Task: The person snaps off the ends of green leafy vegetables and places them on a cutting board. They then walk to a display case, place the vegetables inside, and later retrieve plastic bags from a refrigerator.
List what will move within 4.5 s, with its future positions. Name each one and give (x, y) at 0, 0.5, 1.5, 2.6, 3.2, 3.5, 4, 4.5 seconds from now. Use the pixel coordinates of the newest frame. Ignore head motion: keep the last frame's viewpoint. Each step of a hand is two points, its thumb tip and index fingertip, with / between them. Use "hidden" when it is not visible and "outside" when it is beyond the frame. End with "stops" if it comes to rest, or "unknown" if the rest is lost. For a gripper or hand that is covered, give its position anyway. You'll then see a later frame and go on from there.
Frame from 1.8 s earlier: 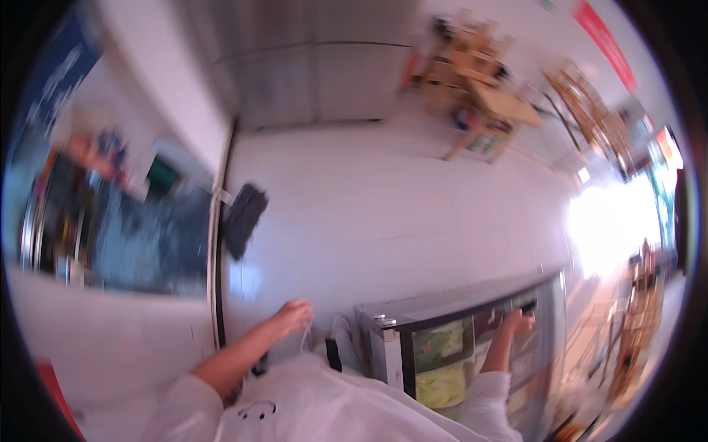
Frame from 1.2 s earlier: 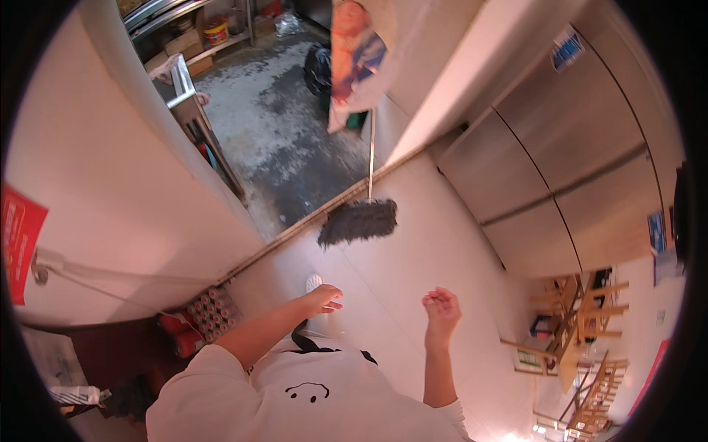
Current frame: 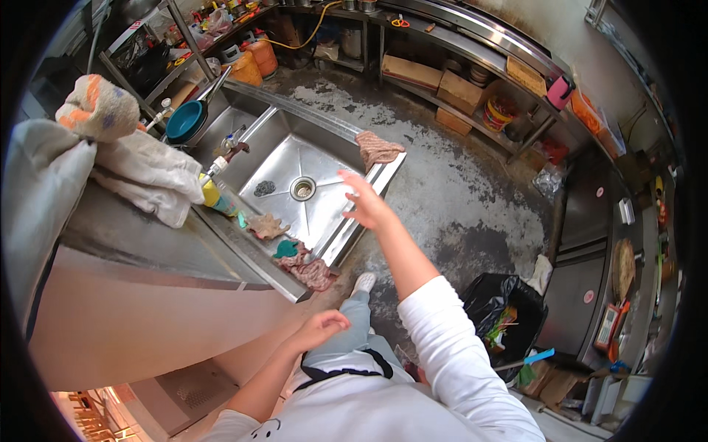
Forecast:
steel refrigerator door: (575, 301) (575, 301) (575, 301) (575, 301) (517, 310) (512, 318) (503, 332) (498, 330)
left hand: (344, 327)/(349, 324) (507, 250)/(557, 243) (638, 156)/(645, 170) (584, 181)/(583, 188) (560, 254)/(558, 261) (546, 284)/(546, 291) (547, 289)/(549, 295) (569, 279)/(563, 282)
right hand: (343, 181)/(341, 173) (458, 202)/(459, 198) (578, 235)/(578, 233) (595, 242)/(593, 249) (541, 252)/(536, 246) unknown

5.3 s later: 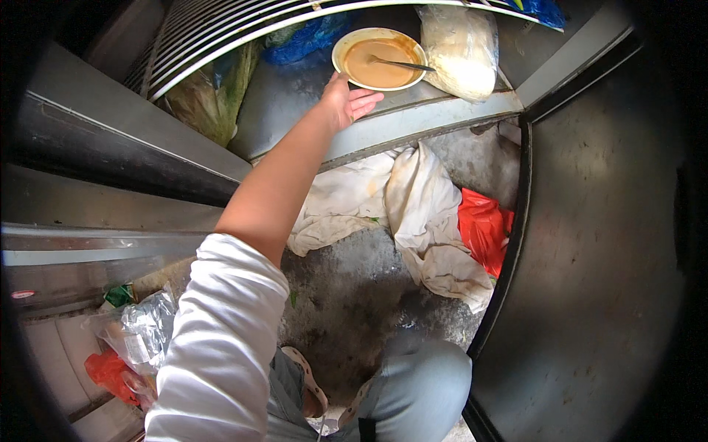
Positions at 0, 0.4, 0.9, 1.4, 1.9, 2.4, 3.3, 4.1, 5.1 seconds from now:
steel refrigerator door: (597, 265) (604, 237) (638, 287) hidden (474, 0) (416, 35) stops
steel refrigerator door: (88, 271) (88, 271) (88, 271) (88, 271) (69, 252) (133, 394) (87, 369) stops
clear plastic bag of pale food: hidden hidden hidden hidden hidden (109, 246) (180, 174) (132, 312) (40, 220)
left hand: (345, 72)/(347, 72) (342, 127)/(350, 126) unknown

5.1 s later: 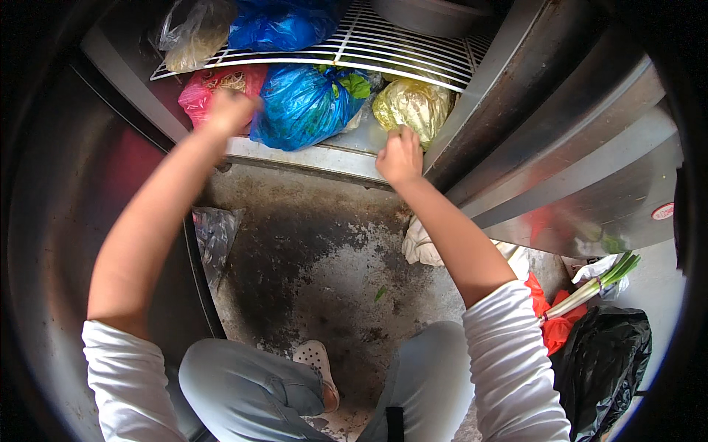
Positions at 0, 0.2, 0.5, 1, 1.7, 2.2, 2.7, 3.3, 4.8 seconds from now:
light blue bag of leafy greens: (308, 106) (301, 104) (290, 93) (266, 93) (266, 92) (264, 93) (269, 86) (305, 113) (305, 113)
yellow plastic bag of vegetables: (413, 108) (409, 102) (413, 105) (415, 105) (399, 96) (368, 121) (366, 141) (387, 167) (346, 287)
left hand: (260, 105)/(252, 105) (312, 150)/(341, 136) (299, 119)/(319, 90) (277, 88)/(285, 58) (281, 92)/(290, 63) (282, 93)/(293, 65) (291, 108)/(302, 71) (371, 255)/(366, 253) (404, 373)/(368, 369)
right hand: (386, 152)/(391, 139) (390, 140)/(391, 105) (399, 142)/(397, 99) (409, 132)/(417, 91) (396, 128)/(388, 112) (343, 174)/(333, 160) (350, 221)/(341, 199) (427, 150)/(414, 161) (374, 252)/(372, 235)

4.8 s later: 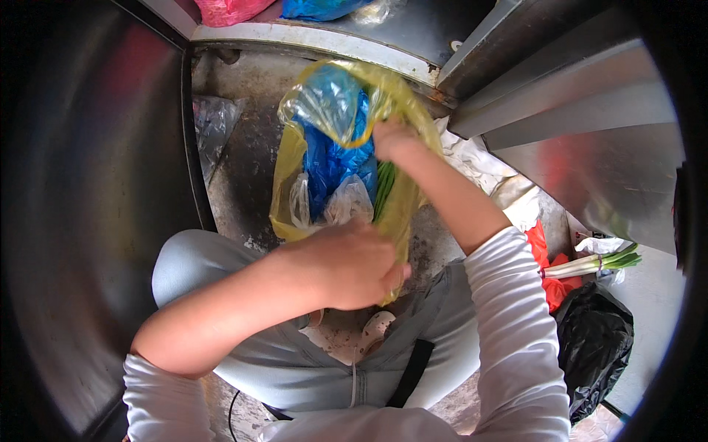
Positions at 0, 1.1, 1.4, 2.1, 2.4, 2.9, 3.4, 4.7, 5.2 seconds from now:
yellow plastic bag of vegetables: (348, 166) (351, 172) (358, 167) (356, 162) (355, 160) (345, 172) (344, 165) (346, 185) (346, 185)
left hand: (402, 279)/(360, 269) (353, 280)/(352, 272) (357, 291)/(356, 283) (386, 268)/(361, 258) (355, 276)/(346, 244) (350, 293)/(352, 233) (351, 282)/(361, 232) (398, 10)/outside (415, 8)/outside
right hand: (383, 146)/(383, 129) (367, 125)/(366, 116) (326, 138)/(375, 113) (334, 126)/(348, 93) (345, 83)/(353, 67) (347, 142)/(361, 146) (337, 177)/(356, 179) (392, 65)/(400, 41) (394, 66)/(401, 42)

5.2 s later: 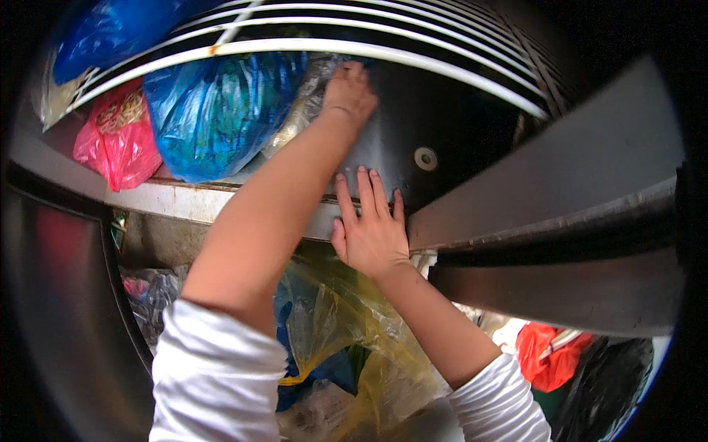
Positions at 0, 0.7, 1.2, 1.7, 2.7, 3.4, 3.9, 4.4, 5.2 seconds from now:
large dark blue plastic bag: (122, 31) (122, 31) (122, 31) outside (197, 342) (98, 339) (297, 398) (325, 378) (340, 405)
left hand: (359, 104)/(362, 86) (394, 106)/(382, 66) (329, 207)/(341, 117) outside (113, 394)/(175, 359) (81, 375)/(110, 349) outside outside/(259, 406) outside
right hand: (345, 221)/(348, 179) (345, 221)/(347, 181) (344, 223)/(350, 181) (343, 212)/(349, 175) outside/(221, 378) (436, 410)/(301, 369) (344, 429)/(339, 351) (385, 364)/(329, 349) (384, 394)/(373, 378)

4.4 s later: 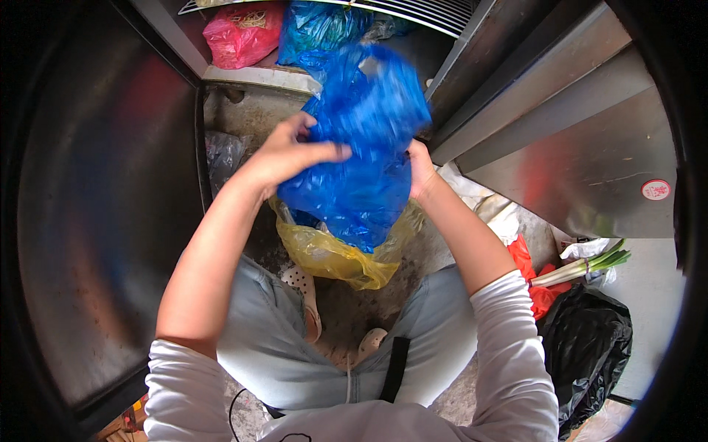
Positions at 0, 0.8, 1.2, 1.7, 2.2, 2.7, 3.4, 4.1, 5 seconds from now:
large dark blue plastic bag: (356, 149) (362, 169) (362, 201) (363, 207) (401, 199) (407, 184) (410, 168) (374, 147) (287, 119)
left hand: (341, 140)/(326, 126) (334, 209)/(348, 190) (349, 297)/(352, 281) (355, 295)/(373, 261) (355, 296)/(384, 258) (382, 282)/(390, 225) (394, 188)/(388, 151) (308, 99)/(323, 83) (181, 75)/(204, 64)
right hand: (392, 130)/(363, 130) (390, 139)/(385, 146) (384, 216)/(375, 200) (373, 183)/(372, 168) (448, 183)/(444, 166) (456, 175)/(454, 159) (470, 165)/(468, 125) (441, 150)/(434, 141) (441, 218)/(436, 196)

